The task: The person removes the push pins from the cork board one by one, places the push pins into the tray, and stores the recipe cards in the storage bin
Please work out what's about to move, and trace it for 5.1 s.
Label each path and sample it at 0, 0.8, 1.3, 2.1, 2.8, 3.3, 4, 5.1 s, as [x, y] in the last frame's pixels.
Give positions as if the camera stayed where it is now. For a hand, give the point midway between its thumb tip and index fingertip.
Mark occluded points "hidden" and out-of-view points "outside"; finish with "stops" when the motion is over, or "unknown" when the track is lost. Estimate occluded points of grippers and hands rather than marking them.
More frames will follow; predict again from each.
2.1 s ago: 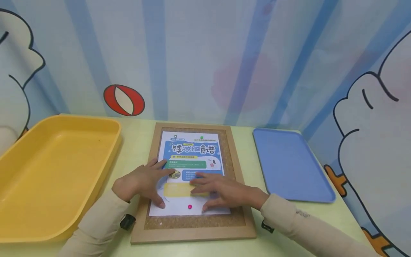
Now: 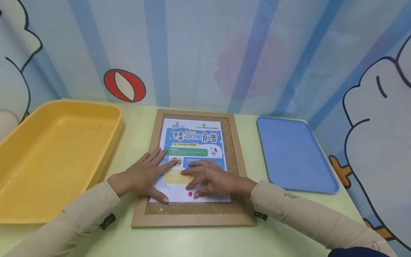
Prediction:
pink push pin: [190, 193] [190, 194] [190, 195] [188, 193] [189, 195] [192, 187] [226, 165] hidden
right hand: [190, 188] [188, 190] [188, 191] [187, 192] [187, 191] [191, 186] [223, 163] [274, 154]

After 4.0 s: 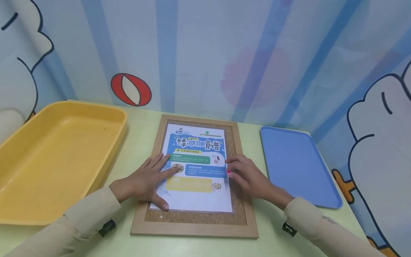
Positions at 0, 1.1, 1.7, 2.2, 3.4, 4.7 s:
right hand: [225, 170] [276, 164] [286, 159] [282, 157] [283, 158] [256, 138]

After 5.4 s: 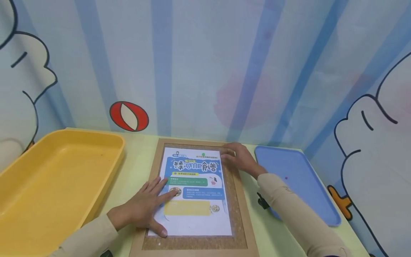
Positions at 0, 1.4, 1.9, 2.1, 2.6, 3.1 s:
right hand: [220, 150] [204, 153] stops

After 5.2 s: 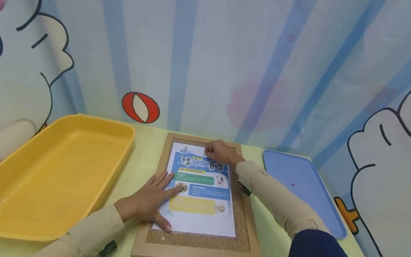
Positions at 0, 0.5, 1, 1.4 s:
right hand: [204, 152] [204, 152] [206, 151] [215, 150]

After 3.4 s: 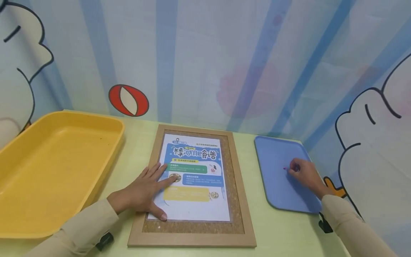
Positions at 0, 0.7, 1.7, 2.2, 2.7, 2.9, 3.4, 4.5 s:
right hand: [284, 167] [283, 169] [274, 146] [244, 138] [224, 134] [217, 134] [201, 135] [183, 138]

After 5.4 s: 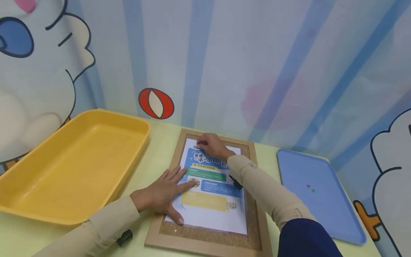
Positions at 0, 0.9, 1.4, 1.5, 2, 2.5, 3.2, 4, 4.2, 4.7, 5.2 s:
right hand: [197, 144] [195, 145] [195, 144] [195, 144] [203, 144] [217, 144] [244, 150] [280, 162] [289, 165] [303, 171] [310, 182]

